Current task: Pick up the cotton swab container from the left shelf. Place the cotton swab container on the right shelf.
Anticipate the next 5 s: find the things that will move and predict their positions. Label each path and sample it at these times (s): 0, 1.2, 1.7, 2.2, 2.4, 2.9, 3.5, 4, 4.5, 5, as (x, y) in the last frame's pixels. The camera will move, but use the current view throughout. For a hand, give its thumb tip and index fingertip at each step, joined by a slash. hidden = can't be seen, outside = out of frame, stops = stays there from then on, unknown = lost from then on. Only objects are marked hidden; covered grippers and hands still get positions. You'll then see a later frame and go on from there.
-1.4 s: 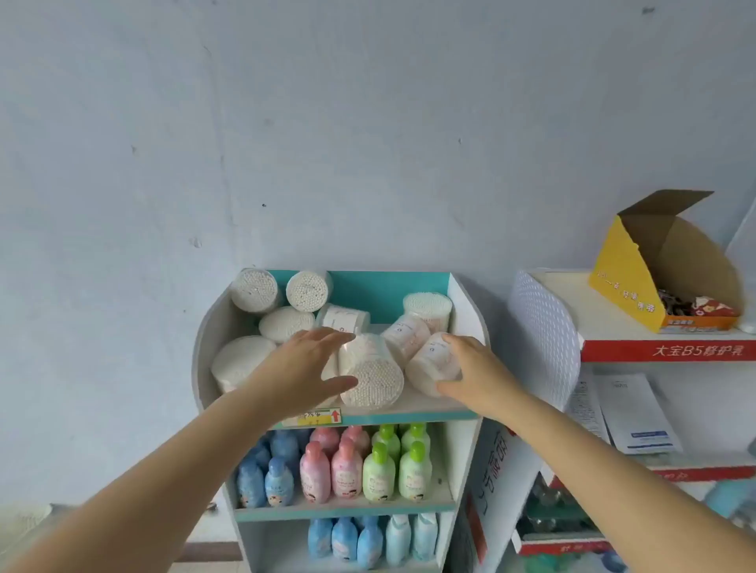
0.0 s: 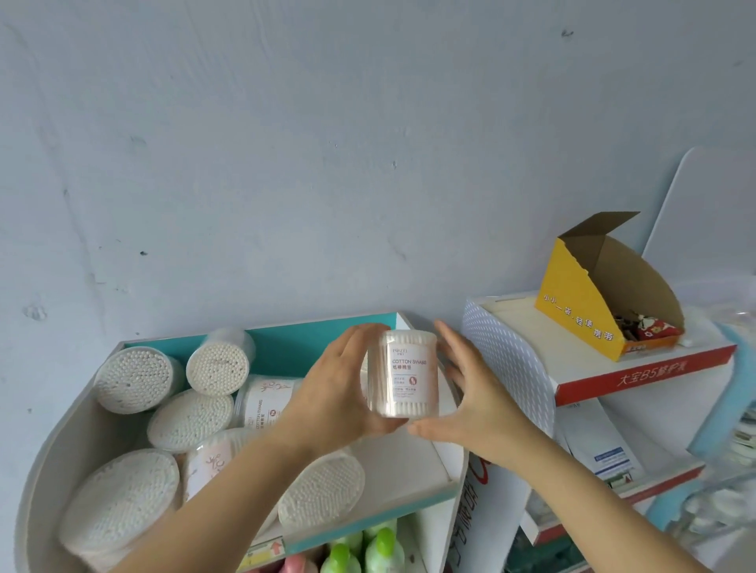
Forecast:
round cotton swab container: (404, 373) outside outside outside outside outside outside outside outside outside
left hand: (413, 419)/(393, 330) outside outside outside outside outside outside/(746, 329) outside/(722, 338) outside/(752, 329) outside
right hand: (401, 434)/(428, 320) outside outside outside outside outside outside outside outside outside

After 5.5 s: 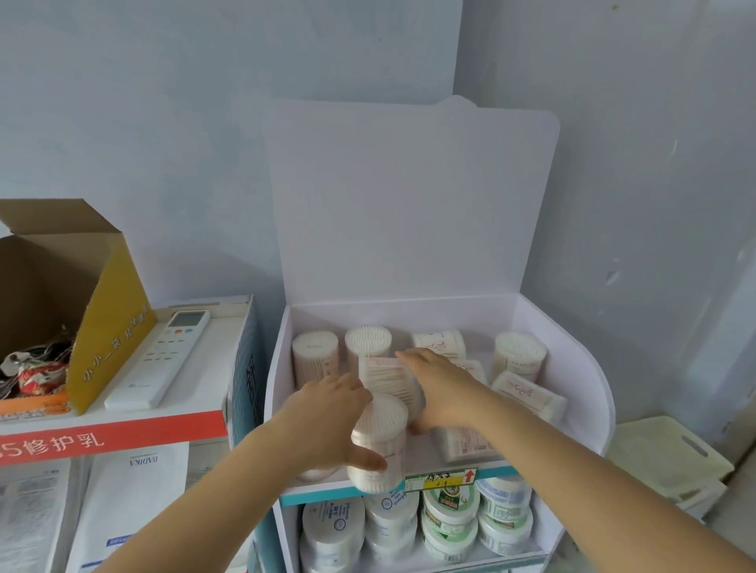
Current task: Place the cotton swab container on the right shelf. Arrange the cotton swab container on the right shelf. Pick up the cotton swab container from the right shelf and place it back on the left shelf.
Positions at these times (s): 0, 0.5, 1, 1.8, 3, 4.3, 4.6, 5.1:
round cotton swab container: (378, 442) (383, 440) (380, 419) (378, 429) (384, 425) stops
oval cotton swab container: (390, 380) (389, 375) (439, 312) (434, 302) outside outside outside outside
left hand: (388, 465)/(373, 395) (388, 458)/(372, 390) (383, 436)/(377, 374) (385, 441)/(369, 357) outside outside outside outside
right hand: (411, 423)/(396, 345) (410, 408)/(387, 338) (444, 331)/(452, 297) (459, 315)/(434, 301) outside outside outside outside

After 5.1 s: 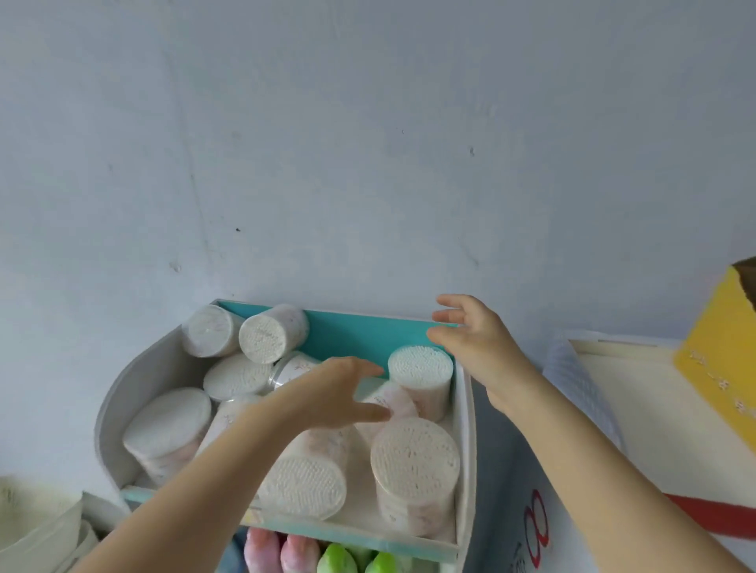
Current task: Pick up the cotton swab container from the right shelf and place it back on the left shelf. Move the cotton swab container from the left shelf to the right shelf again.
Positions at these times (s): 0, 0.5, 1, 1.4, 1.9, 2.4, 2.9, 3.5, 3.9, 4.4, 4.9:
round cotton swab container: (387, 405) (383, 419) (367, 351) (384, 328) (372, 335) (407, 355) (642, 420) hidden hidden outside outside
left hand: (393, 413)/(390, 361) (406, 421)/(385, 411) (385, 355)/(352, 337) (393, 322)/(391, 306) (378, 336)/(374, 305) (389, 393)/(410, 310) (646, 502)/(630, 339) unknown
right hand: (430, 328)/(432, 294) (423, 357)/(421, 325) (429, 367)/(433, 313) (378, 368)/(410, 278) (361, 388)/(390, 282) (398, 411)/(428, 298) (644, 478)/(646, 340) unknown

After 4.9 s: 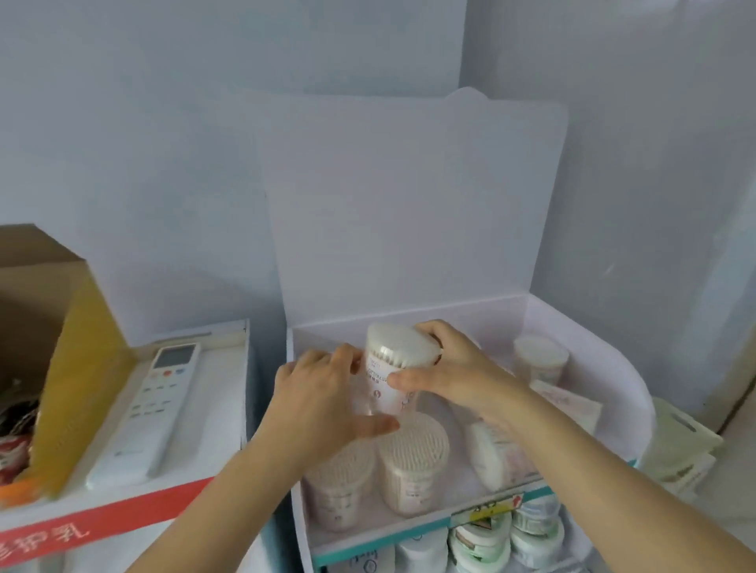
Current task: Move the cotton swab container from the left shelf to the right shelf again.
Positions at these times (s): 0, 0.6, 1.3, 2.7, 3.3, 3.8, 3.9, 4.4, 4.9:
round cotton swab container: (399, 369) (383, 374) (401, 388) stops
oval cotton swab container: (499, 452) (499, 452) (508, 448) (483, 445) (506, 454) stops
oval cotton swab container: (567, 408) (567, 408) (567, 408) (567, 408) (560, 423) (552, 419) (555, 419) (575, 370) (579, 414)
left hand: (405, 418)/(369, 352) (387, 466)/(365, 412) (458, 438)/(424, 397) (452, 461)/(433, 417) (484, 454)/(434, 421) (524, 453)/(497, 415) (519, 452)/(494, 415) stops
right hand: (386, 380)/(403, 333) (381, 403)/(382, 344) (553, 467)/(489, 406) (473, 460)/(459, 379) (559, 400)/(552, 345) (570, 453)/(560, 382) (578, 450)/(563, 371) (601, 388)/(571, 322) (596, 427)/(534, 367)

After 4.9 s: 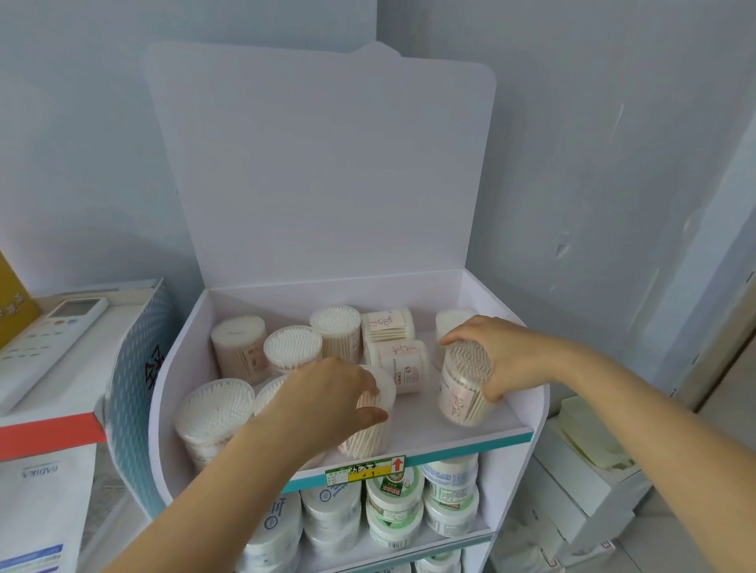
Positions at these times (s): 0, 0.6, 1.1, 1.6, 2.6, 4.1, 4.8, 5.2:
oval cotton swab container: (468, 383) (480, 398) (469, 395) stops
round cotton swab container: (399, 365) (399, 365) (392, 366) (399, 350) (408, 365) (415, 366) stops
small cotton swab container: (387, 326) (387, 326) (387, 326) (387, 326) (387, 326) (379, 330) (381, 293) (385, 309)
left hand: (390, 410)/(382, 382) (392, 409)/(381, 384) (392, 403)/(381, 382) (388, 396)/(381, 383) (384, 402)/(381, 382) (344, 403)/(345, 365) stops
right hand: (483, 396)/(438, 337) (447, 380)/(417, 316) (403, 399)/(373, 334) (405, 380)/(407, 338) (403, 392)/(408, 314) (381, 354)/(383, 324) (384, 314)/(375, 260) (374, 316)/(392, 283)

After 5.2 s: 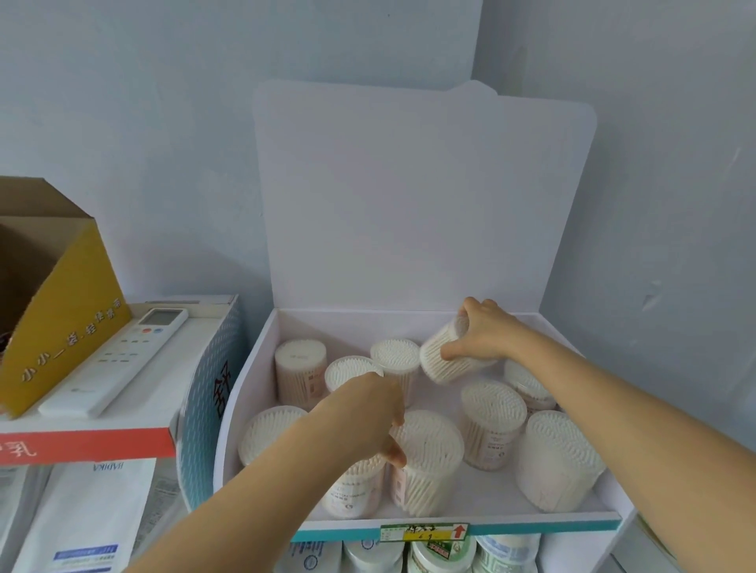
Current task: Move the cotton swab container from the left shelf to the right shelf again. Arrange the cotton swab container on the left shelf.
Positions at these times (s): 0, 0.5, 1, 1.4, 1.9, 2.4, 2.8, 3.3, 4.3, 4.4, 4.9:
small cotton swab container: (452, 351) (459, 379) (459, 382) (459, 382) hidden hidden hidden hidden hidden hidden hidden
left hand: (406, 454)/(406, 409) (407, 453)/(405, 408) (391, 433)/(387, 392) (81, 499)/(109, 446) unknown
right hand: (440, 356)/(459, 322) (442, 375)/(458, 343) (420, 341)/(426, 300) (212, 387)/(214, 340) outside outside outside outside outside outside outside

